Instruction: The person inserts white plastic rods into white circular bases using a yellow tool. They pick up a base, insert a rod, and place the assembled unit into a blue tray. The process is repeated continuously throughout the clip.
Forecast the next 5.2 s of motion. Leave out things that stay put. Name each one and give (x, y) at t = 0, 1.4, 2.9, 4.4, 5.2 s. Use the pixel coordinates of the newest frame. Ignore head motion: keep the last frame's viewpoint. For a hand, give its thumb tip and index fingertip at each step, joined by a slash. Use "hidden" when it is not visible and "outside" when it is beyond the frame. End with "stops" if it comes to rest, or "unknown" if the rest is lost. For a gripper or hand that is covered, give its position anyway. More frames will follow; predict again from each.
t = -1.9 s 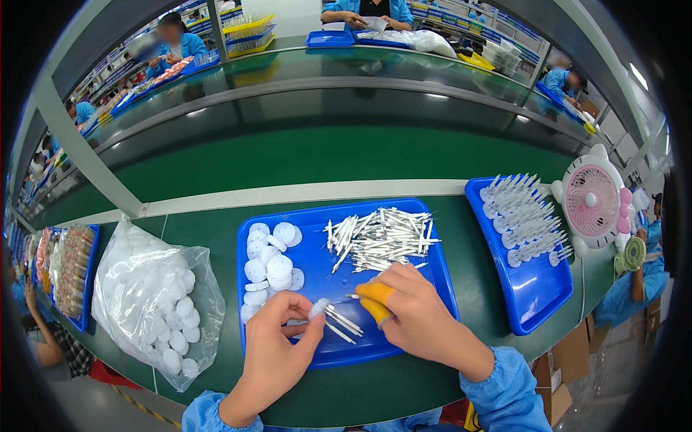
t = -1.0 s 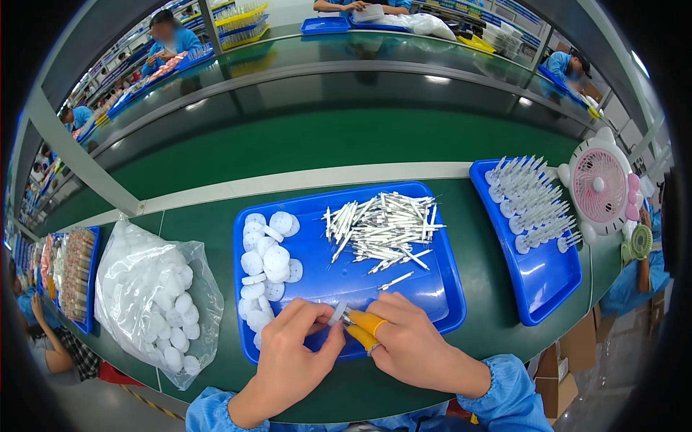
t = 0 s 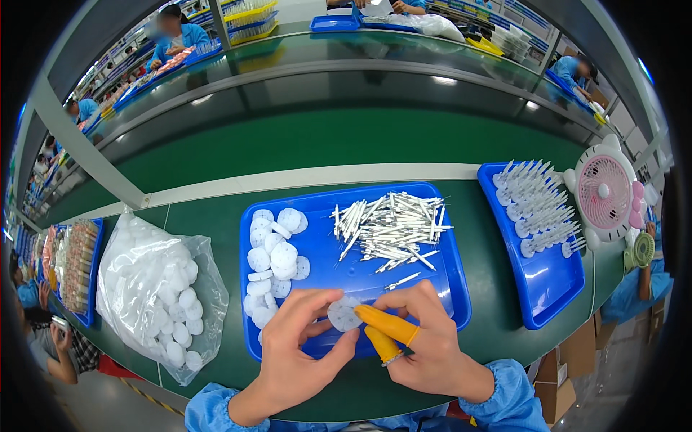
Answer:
white round plastic base: (344, 314) (349, 316) (353, 318) (562, 250) (562, 250)
thin white rod: (403, 281) (403, 281) (403, 281) (403, 281) (373, 317)
left hand: (354, 333)/(340, 292) (357, 337)/(341, 290) (359, 340)/(344, 288) (289, 303)/(286, 289) (325, 327)/(323, 304)
right hand: (385, 345)/(362, 315) (395, 346)/(385, 331) (390, 353)/(370, 336) (476, 292)/(476, 276) (391, 333)/(375, 303)

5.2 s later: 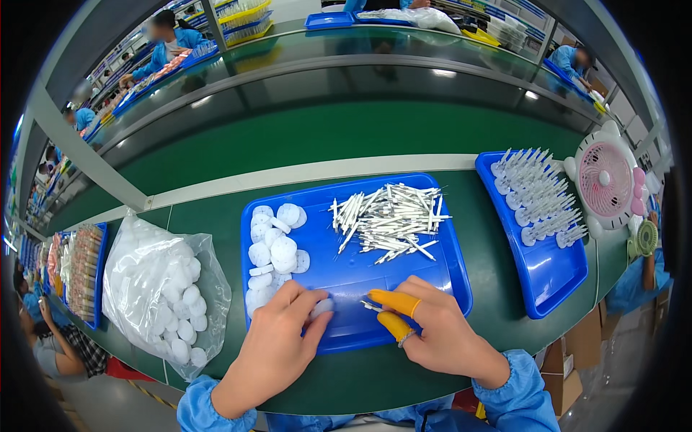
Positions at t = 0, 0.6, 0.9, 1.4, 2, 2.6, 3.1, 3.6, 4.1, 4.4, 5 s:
white round plastic base: (321, 309) (347, 303) (345, 303) (350, 314) (349, 304) (347, 306) (349, 310) (344, 303) (347, 308) (346, 306) (349, 313)
thin white rod: (372, 308) (364, 311) (368, 308) (361, 317) (369, 324) (370, 328) (369, 324) (369, 320) (363, 334) (369, 324) (359, 329)
thin white rod: hidden hidden hidden hidden (417, 253) (367, 312) (359, 315) (372, 319) (369, 335) (373, 321) (365, 324)
thin white rod: hidden hidden hidden hidden hidden (427, 255) (427, 255) (393, 285) (365, 317) (367, 309) (358, 316)
left hand: (326, 319)/(324, 297) (346, 309)/(347, 294) (347, 313)/(342, 300) (352, 324)/(346, 312) (345, 314)/(346, 304) (349, 316)/(347, 301) (352, 319)/(345, 310) (343, 312)/(340, 301) (345, 316)/(344, 306) (348, 317)/(344, 305) (352, 325)/(346, 313)
right hand: (391, 324)/(374, 294) (391, 334)/(371, 310) (392, 338)/(379, 309) (382, 336)/(365, 316) (429, 265)/(429, 253) (397, 343)/(377, 312) (382, 341)/(366, 318) (409, 291)/(401, 271) (389, 334)/(364, 309) (399, 335)/(381, 311) (380, 337)/(363, 317)

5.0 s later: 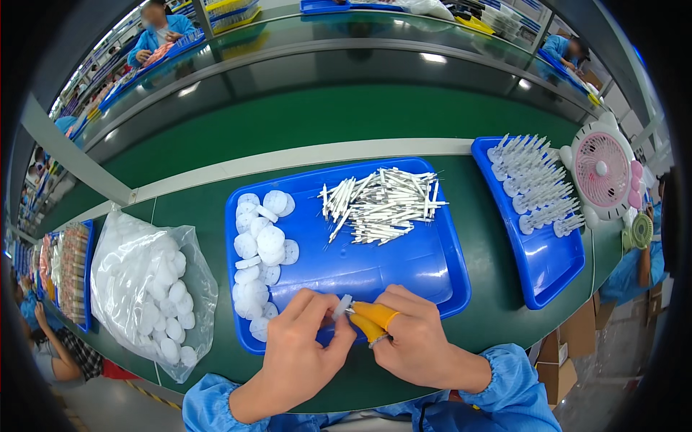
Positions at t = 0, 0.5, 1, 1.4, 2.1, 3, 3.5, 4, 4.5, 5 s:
white round plastic base: (342, 307) (332, 295) (337, 299) (337, 298) (337, 303) (338, 299) (340, 301) (345, 306) (345, 305) (352, 309)
thin white rod: (351, 310) (356, 316) (364, 325) (363, 322) hidden hidden hidden hidden hidden hidden
thin white rod: hidden (387, 241) (360, 306) (355, 305) (348, 308) hidden hidden hidden hidden hidden
left hand: (345, 319)/(339, 307) (330, 304)/(330, 293) (334, 309)/(331, 301) (335, 309)/(334, 297) (340, 315)/(332, 306) (348, 319)/(331, 273) (350, 323)/(332, 276) (349, 325)/(339, 278) (354, 323)/(337, 279) (357, 329)/(346, 282)
right hand: (375, 331)/(357, 310) (407, 256)/(404, 253) (380, 318)/(368, 303) (391, 324)/(364, 301) (376, 329)/(355, 305) (387, 335)/(359, 303) (386, 340)/(354, 312) (389, 330)/(364, 301) (391, 333)/(364, 304) (387, 335)/(357, 311)

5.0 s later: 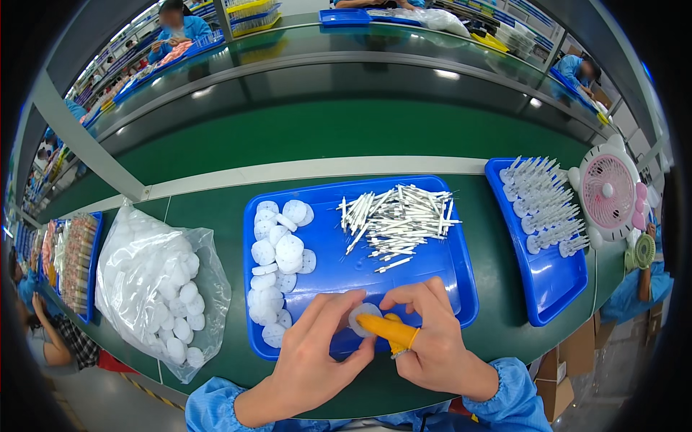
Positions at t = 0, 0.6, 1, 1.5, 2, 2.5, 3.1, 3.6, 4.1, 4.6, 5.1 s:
white round plastic base: (365, 320) (368, 323) (369, 324) (368, 326) (370, 340) (375, 340) (370, 332) (373, 329) (367, 324) stops
left hand: (369, 338)/(362, 293) (372, 340)/(365, 293) (370, 345)/(365, 299) (365, 348)/(357, 301) (370, 365)/(351, 321) (374, 372)/(357, 330) (370, 354)/(358, 310) (372, 352)/(360, 302) (367, 350)/(351, 292) (373, 346)/(357, 292) (373, 346)/(357, 292)
right hand: (397, 346)/(371, 322) (398, 342)/(371, 315) (400, 353)/(375, 328) (409, 353)/(380, 328) (398, 381)/(383, 350) (394, 385)/(384, 357) (405, 360)/(394, 333) (405, 361)/(382, 335) (400, 369)/(375, 343) (400, 360)/(378, 336) (403, 360)/(380, 333)

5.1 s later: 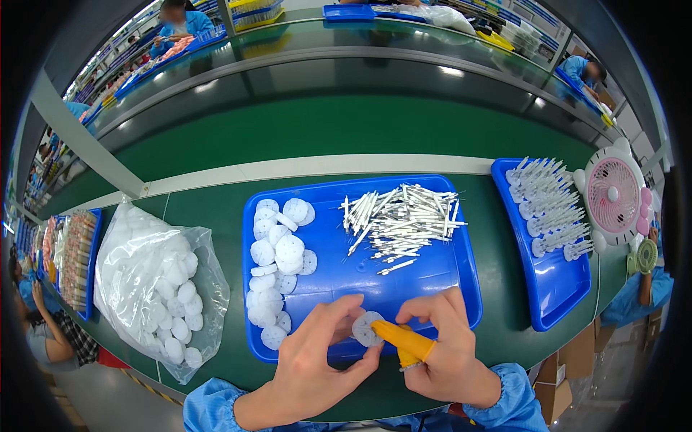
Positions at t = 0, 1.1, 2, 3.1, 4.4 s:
white round plastic base: (369, 328) (559, 258) (565, 258) stops
white round plastic base: (290, 249) hidden (289, 251) (373, 300) (359, 318)
thin white rod: hidden hidden (383, 286) (394, 309) (365, 321)
left hand: (374, 349)/(359, 296) (351, 343)/(358, 309) (299, 266)/(300, 239) (372, 304)/(372, 284) (358, 331)/(354, 315)
right hand: (404, 364)/(382, 337) (564, 255)/(569, 256) (405, 301)/(399, 287) (400, 321)/(393, 301) (384, 342)/(368, 318)

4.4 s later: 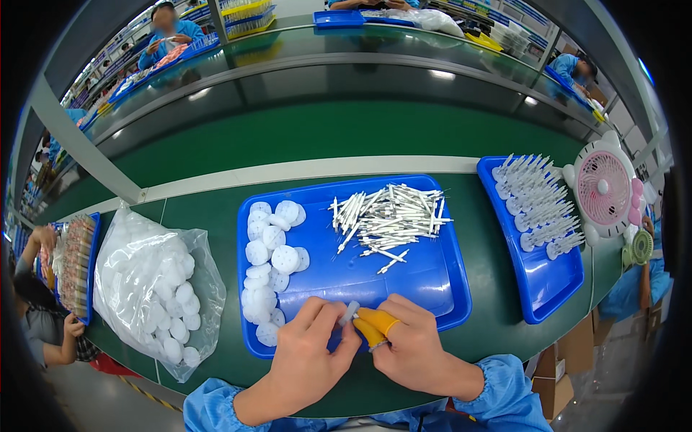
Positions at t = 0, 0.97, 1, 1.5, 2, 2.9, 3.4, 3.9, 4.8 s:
white round plastic base: (349, 313) (341, 305) (340, 303) (340, 305) (340, 303) (338, 302) (343, 307) (338, 302) (336, 301)
thin white rod: (356, 316) (361, 331) (361, 330) (361, 310) (367, 317) (361, 327) stops
left hand: (349, 326)/(345, 311) (339, 311)/(341, 297) (339, 311)/(341, 297) (342, 312)/(333, 304) (340, 312)/(336, 300) (340, 310)/(336, 296) (345, 318)/(337, 306) (334, 313)/(332, 305) (338, 311)/(332, 300)
right hand: (375, 337)/(358, 314) (390, 339)/(378, 320) (390, 338)/(378, 320) (396, 332)/(369, 304) (392, 334)/(383, 315) (388, 342)/(371, 315) (378, 342)/(362, 317) (386, 314)/(375, 297) (390, 328)/(369, 307)

